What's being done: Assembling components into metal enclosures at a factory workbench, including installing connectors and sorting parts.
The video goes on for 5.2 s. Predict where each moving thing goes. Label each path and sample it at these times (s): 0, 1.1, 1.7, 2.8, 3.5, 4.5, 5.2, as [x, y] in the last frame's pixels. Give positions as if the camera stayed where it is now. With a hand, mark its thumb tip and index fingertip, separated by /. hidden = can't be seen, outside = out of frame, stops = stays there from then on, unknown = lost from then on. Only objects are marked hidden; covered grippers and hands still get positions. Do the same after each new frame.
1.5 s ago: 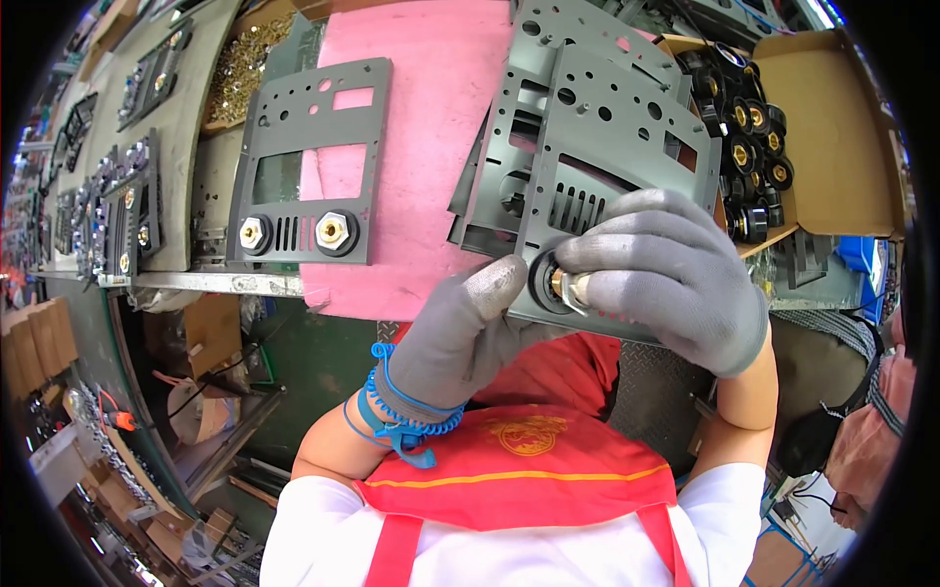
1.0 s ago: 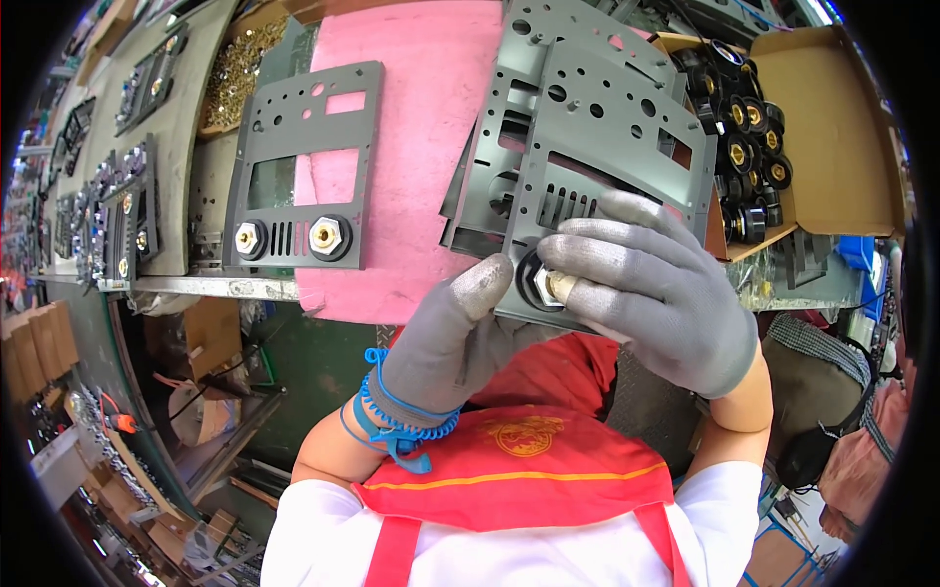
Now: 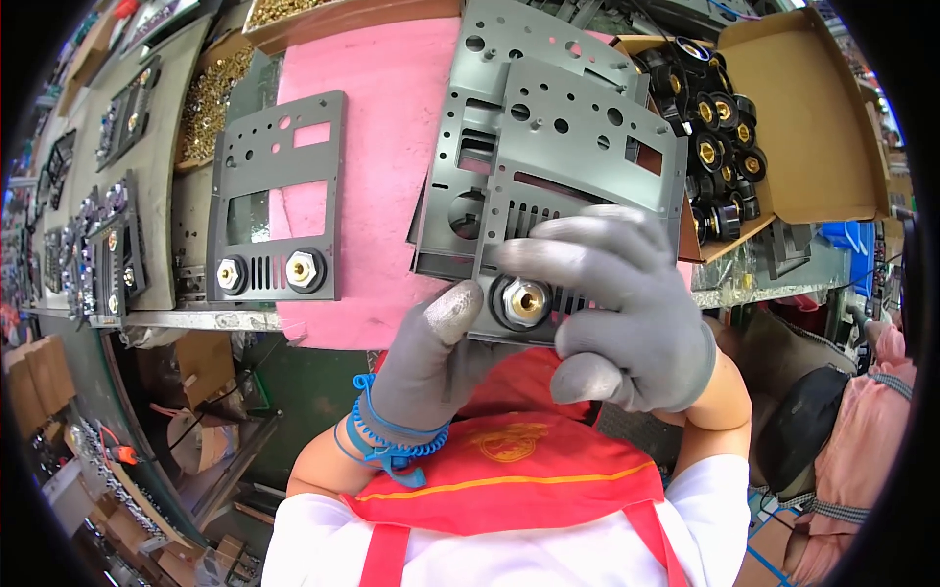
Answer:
gray perforated metal panel: [585, 183] [593, 178] [588, 199] [588, 199] [588, 199] [573, 252] [578, 247]
black connector with hex nut: [523, 301] [512, 263] [528, 303] [528, 303] [528, 303] [490, 333] [504, 330]
black and brass connector body: hidden [721, 223] [651, 317] [574, 384] [554, 366] [577, 355] hidden
black cap with hex nut: hidden hidden hidden [594, 405] [622, 348] [600, 292] [593, 357]
left hand: [465, 285]/[530, 266] [495, 312]/[535, 298] [608, 401]/[633, 365] [537, 403]/[589, 363] [531, 357]/[568, 344] [551, 387]/[572, 360] [542, 325]/[576, 325]
right hand: [546, 401]/[600, 337] [705, 233]/[722, 221] [601, 381]/[669, 248] [684, 293]/[709, 259] [598, 376]/[628, 354] [589, 344]/[615, 308] [600, 391]/[603, 364]

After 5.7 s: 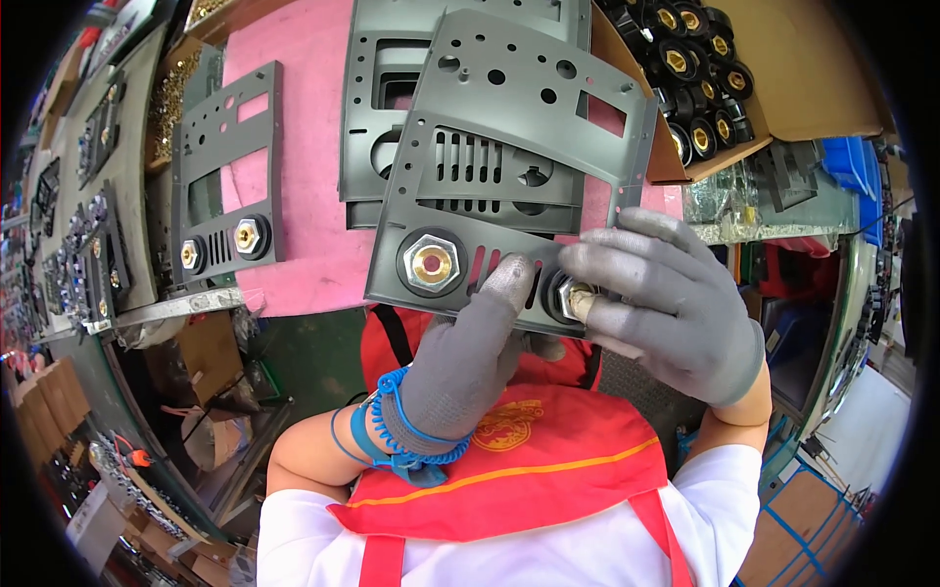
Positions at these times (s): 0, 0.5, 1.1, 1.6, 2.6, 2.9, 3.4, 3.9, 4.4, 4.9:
gray perforated metal panel: [514, 158] [517, 162] [516, 157] [516, 158] [514, 148] [415, 138] [229, 141] [225, 142] [214, 148] [214, 148]
black connector with hex nut: [430, 264] [435, 267] [434, 264] [436, 265] [444, 265] [327, 277] [179, 212] [178, 217] [177, 222] [176, 227]
black and brass connector body: hidden hidden hidden hidden [584, 279] [494, 298] [249, 188] [234, 189] stops
black cap with hex nut: [573, 298] [576, 293] [576, 291] [576, 293] [581, 278] [492, 294] [250, 190] [235, 191] stops
black and brass connector body: hidden hidden hidden hidden hidden hidden [684, 71] [696, 138] [527, 231] [521, 208]
left hand: [518, 285]/[547, 284] [547, 314]/[547, 290] [547, 333]/[546, 283] [547, 320]/[542, 283] [516, 289]/[519, 237] [368, 304]/[408, 273] [193, 219]/[235, 237] [219, 202]/[214, 185] [200, 196]/[186, 218] [525, 284]/[494, 221]
right hand: [603, 328]/[591, 302] [558, 357]/[588, 299] [582, 343]/[589, 302] [591, 337]/[601, 307] [631, 300]/[624, 240] [715, 109]/[720, 53] [691, 88]/[694, 39] [693, 183]/[712, 81] [514, 320]/[517, 171] [573, 251]/[568, 149]

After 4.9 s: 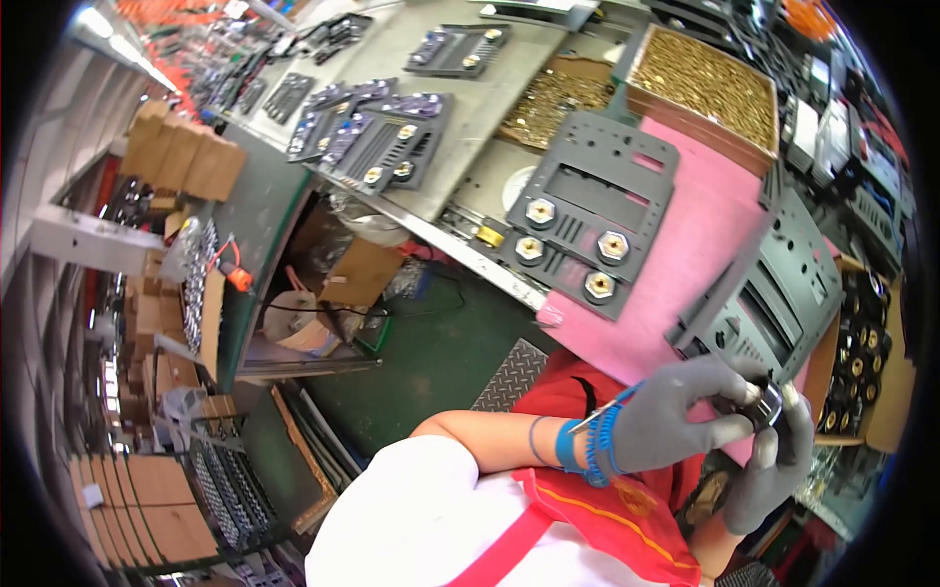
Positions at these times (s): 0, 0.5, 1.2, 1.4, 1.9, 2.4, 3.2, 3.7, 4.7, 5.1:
gray perforated metal panel: [768, 301] [768, 301] [768, 301] [768, 301] [768, 301] [768, 301] [768, 301] [753, 353] [762, 346] [765, 347]
black and brass connector body: [756, 402] [737, 406] [708, 412] [703, 422] [702, 415] [698, 415] [700, 409] [699, 414] hidden hidden
black cap with hex nut: [771, 406] [752, 414] [723, 424] [717, 432] [711, 430] [710, 428] [771, 330] [743, 381] [712, 399] [712, 393]
left hand: [734, 439]/[748, 401] [735, 430]/[739, 433] [692, 402]/[704, 416] [700, 395]/[706, 429] [695, 402]/[698, 415] [690, 404]/[696, 425] [689, 387]/[700, 408] [692, 392]/[703, 394] [702, 373]/[716, 379] [706, 372]/[724, 385]
right hand: [764, 437]/[785, 387] [702, 489]/[716, 475] [691, 475]/[733, 430] [683, 467]/[725, 441] [687, 463]/[724, 446] [687, 473]/[721, 432] [752, 354]/[774, 344] [726, 408]/[751, 394] [711, 440]/[722, 408] [709, 428]/[725, 399]

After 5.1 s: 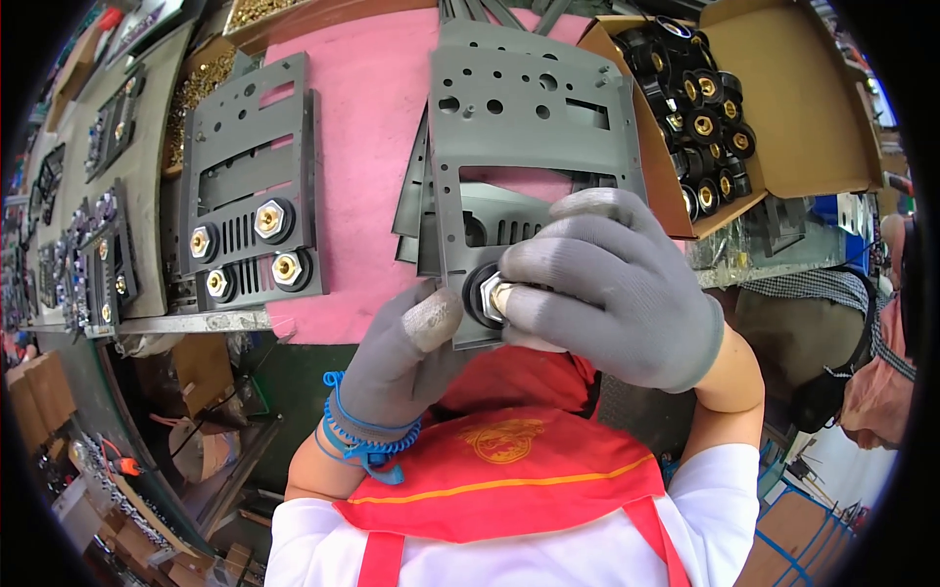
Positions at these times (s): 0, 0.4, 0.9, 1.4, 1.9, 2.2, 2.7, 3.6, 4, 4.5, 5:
gray perforated metal panel: [536, 188] [531, 181] [538, 175] [535, 176] [533, 176] [531, 172] [535, 182] [536, 183] [536, 182] [537, 175] [544, 170]
black and brass connector body: hidden hidden [516, 293] [509, 292] [504, 291] [501, 290] [465, 292] [455, 297] [461, 294] [468, 290] [475, 287]
black cap with hex nut: [492, 296] [504, 290] [503, 291] [506, 289] [499, 287] [493, 285] [465, 291] [469, 294] [464, 310] [464, 305] [477, 285]
left hand: [442, 297]/[518, 261] [438, 296]/[516, 260] [446, 293]/[504, 261] [454, 282]/[503, 268] [434, 288]/[496, 275] [432, 284]/[490, 263] [399, 266]/[475, 237] [395, 277]/[448, 239] [408, 272]/[455, 231] [417, 276]/[471, 238] [416, 262]/[493, 248]
right hand: [524, 332]/[514, 296] [541, 340]/[539, 292] [547, 426]/[594, 319] [532, 349]/[518, 277] [512, 324]/[473, 276] [530, 331]/[508, 239] [533, 289]/[480, 223] [500, 307]/[435, 236] [503, 323]/[424, 285] [500, 319]/[430, 257] [516, 307]/[453, 231]

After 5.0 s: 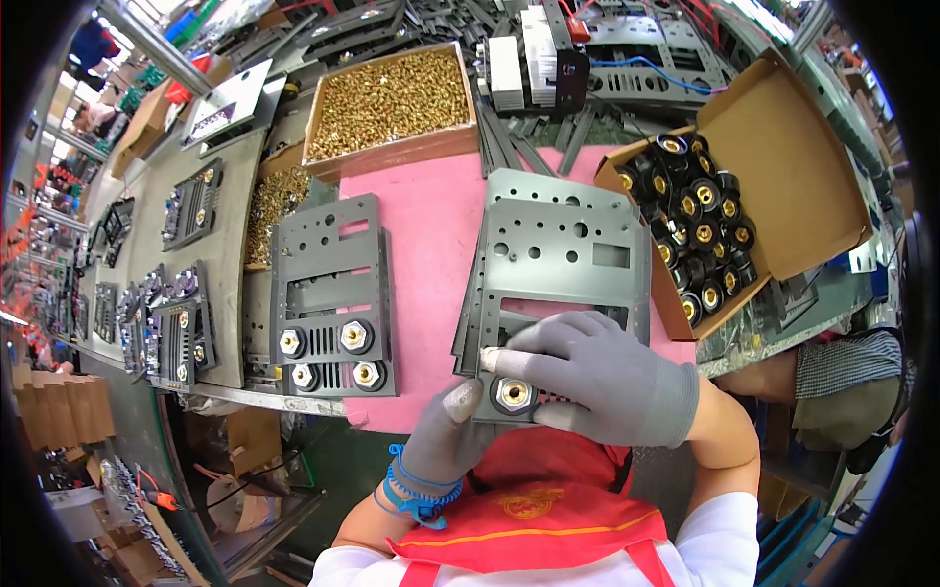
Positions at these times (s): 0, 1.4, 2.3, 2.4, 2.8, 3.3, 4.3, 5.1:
gray perforated metal panel: [562, 305] [551, 299] [562, 313] [566, 312] [567, 322] [567, 322] [582, 436] [571, 292]
black and brass connector body: [513, 393] hidden [484, 369] [489, 377] [492, 386] [492, 386] [538, 468] [512, 332]
black cap with hex nut: [513, 393] [487, 391] [486, 368] [491, 376] [512, 332] stops
black and brass connector body: hidden hidden hidden hidden [704, 294] [576, 353] [414, 442] [567, 411]
black cap with hex nut: hidden hidden hidden hidden [677, 287] [599, 350] [417, 447] [580, 421]
left hand: [468, 377]/[529, 362] [470, 373]/[523, 351] [474, 404]/[490, 363] [486, 408]/[502, 367] [516, 453]/[517, 430] [585, 395]/[572, 361] [359, 458]/[406, 408] [530, 420]/[577, 412]
right hand: [543, 409]/[494, 357] [518, 426]/[478, 380] [694, 246]/[693, 194] [694, 222]/[693, 175] [670, 323]/[689, 256] [581, 375]/[599, 300] [530, 420]/[562, 388] [596, 395]/[600, 355]

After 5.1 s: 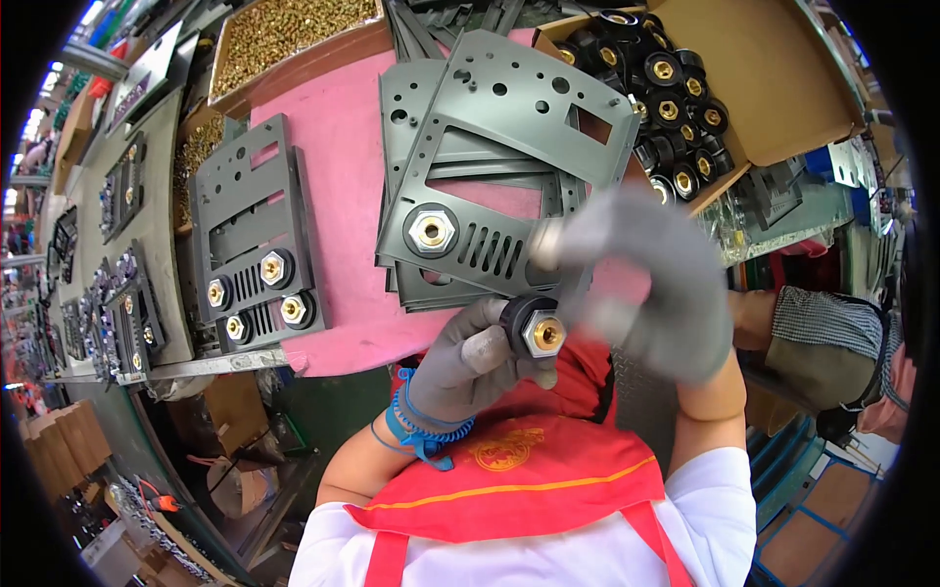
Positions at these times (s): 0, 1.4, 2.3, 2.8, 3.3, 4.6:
gray perforated metal panel: [507, 169] [507, 169] [507, 169] [507, 206] [489, 259] [491, 236]
black and brass connector body: [430, 230] [430, 230] [430, 230] [437, 284] [419, 314] [412, 267]
black cap with hex nut: [430, 230] [430, 230] [430, 230] [437, 283] [419, 314] [413, 268]
black and brass connector body: [526, 321] [514, 328] [508, 325] [522, 356] [537, 363] hidden
black cap with hex nut: [543, 333] [533, 337] [530, 325] [552, 328] [542, 278] [536, 329]
left hand: [479, 336]/[539, 322] [473, 335]/[518, 329] [473, 314]/[525, 305] [504, 353]/[530, 332] [494, 368]/[535, 343] [503, 351]/[535, 339]
right hand: [556, 295]/[554, 242] [547, 377]/[542, 350] [529, 374]/[530, 331] [555, 378]/[561, 334] [534, 331]/[553, 295] [573, 366]/[559, 335]

